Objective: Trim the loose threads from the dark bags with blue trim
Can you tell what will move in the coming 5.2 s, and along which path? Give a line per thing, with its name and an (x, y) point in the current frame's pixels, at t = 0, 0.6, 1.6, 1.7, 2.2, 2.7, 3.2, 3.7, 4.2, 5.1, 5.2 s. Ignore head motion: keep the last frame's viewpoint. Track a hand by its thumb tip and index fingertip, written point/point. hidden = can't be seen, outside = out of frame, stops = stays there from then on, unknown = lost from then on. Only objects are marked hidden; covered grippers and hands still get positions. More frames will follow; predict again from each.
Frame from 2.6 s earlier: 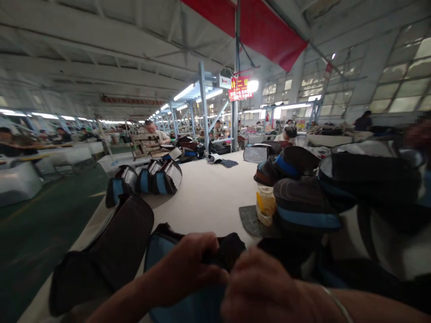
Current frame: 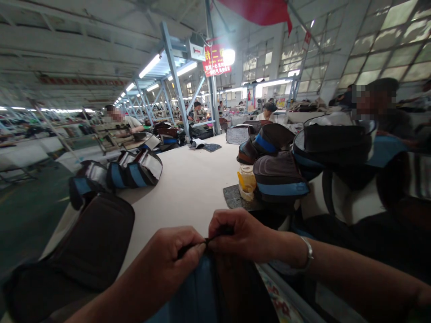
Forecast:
dark bag with blue and brown panels: (212, 287) (200, 300) (196, 280) (186, 297) outside (182, 321) (185, 317) (182, 314) (183, 315) (184, 318) (186, 317)
left hand: (206, 247)/(199, 267) (216, 263)/(187, 283) (173, 240)/(163, 259) (166, 258)/(157, 275) (188, 281)/(181, 294) (187, 280)/(185, 292) (188, 280)/(187, 288) (183, 280)/(183, 290) (187, 277)/(177, 286) (184, 279)/(178, 286) (183, 279)/(178, 288)
right hand: (210, 253)/(214, 244) (223, 275)/(224, 278) (194, 242)/(201, 239) (200, 267)/(203, 252) (195, 299)/(194, 265) (201, 299)/(197, 263) (193, 291)/(194, 267) (193, 288)/(191, 268) (194, 280)/(190, 267) (193, 277)/(191, 267) (194, 273)/(190, 266)

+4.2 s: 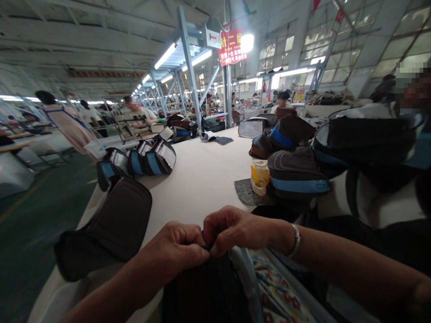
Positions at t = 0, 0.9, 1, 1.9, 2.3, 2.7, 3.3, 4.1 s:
dark bag with blue and brown panels: (205, 287) (206, 290) (207, 290) (208, 287) (207, 286) (211, 290) (208, 299) (217, 290)
left hand: (208, 255)/(198, 262) (204, 257)/(199, 263) (205, 257)/(199, 264) (208, 254)/(202, 263) (207, 252)/(199, 268) (204, 255)/(202, 277) (208, 262)/(198, 287) (202, 237)/(202, 268)
right hand: (215, 259)/(210, 247) (213, 256)/(210, 248) (215, 253)/(210, 246) (214, 256)/(215, 244) (216, 243)/(217, 246) (213, 256)/(214, 251) (227, 277)/(213, 278) (217, 273)/(234, 268)

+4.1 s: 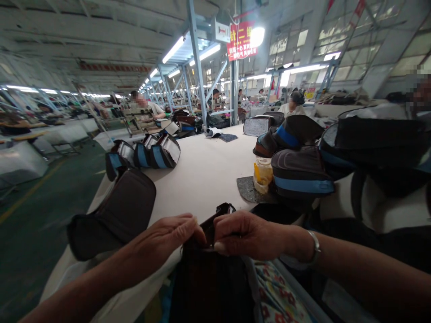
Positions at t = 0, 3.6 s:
dark bag with blue and brown panels: (214, 276) (311, 123)
left hand: (202, 226)/(201, 255) (174, 207)/(172, 205)
right hand: (215, 259)/(231, 257) (227, 153)/(227, 157)

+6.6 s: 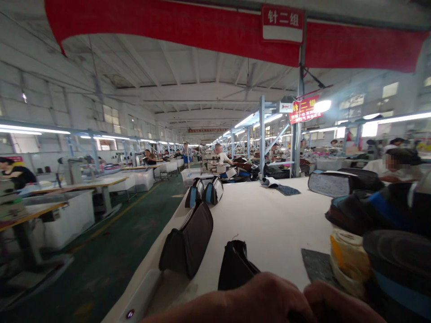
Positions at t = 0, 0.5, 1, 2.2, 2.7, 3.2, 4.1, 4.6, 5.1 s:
dark bag with blue stripe: (237, 267) (241, 253) outside outside outside outside outside outside outside
left hand: outside outside outside (296, 321)/outside outside outside outside outside outside

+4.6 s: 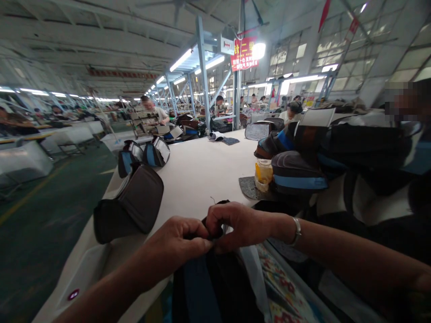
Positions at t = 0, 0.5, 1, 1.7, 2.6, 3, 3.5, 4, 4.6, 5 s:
dark bag with blue stripe: (210, 276) (214, 273) (216, 277) (216, 277) (220, 277) (221, 274) (224, 277) (223, 279) (228, 280) (226, 283)
left hand: (210, 246)/(206, 251) (210, 247)/(203, 251) (218, 241)/(208, 252) (208, 245)/(204, 254) (212, 249)/(209, 259) (212, 245)/(206, 256) (216, 248)/(211, 261) (208, 258)/(210, 255) (202, 247)/(207, 259) (218, 249)/(213, 260)
right hand: (215, 258)/(215, 236) (222, 257)/(215, 238) (222, 252)/(216, 239) (220, 243)/(214, 243) (222, 234)/(219, 231) (221, 246)/(221, 240) (218, 235)/(224, 237) (223, 255)/(223, 249) (220, 255)/(219, 250) (219, 252)/(219, 249)

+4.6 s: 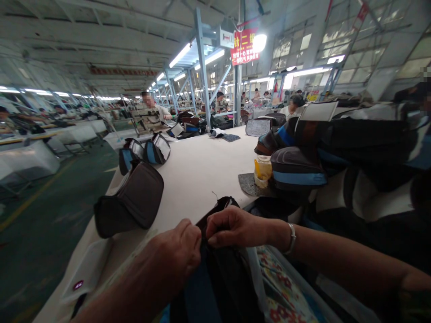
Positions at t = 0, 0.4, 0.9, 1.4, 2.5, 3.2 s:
dark bag with blue stripe: (217, 274) (215, 277) (211, 273) (214, 273) (213, 278) (221, 284)
left hand: (193, 242)/(198, 254) (208, 244)/(204, 254) (202, 254)/(200, 263) (209, 255)/(200, 272) (202, 229)/(203, 249) (213, 252)/(196, 264)
right hand: (209, 250)/(210, 245) (210, 247)/(210, 244) (217, 254)/(216, 257) (226, 236)/(212, 236) (211, 257)/(224, 252) (215, 260)/(233, 251)

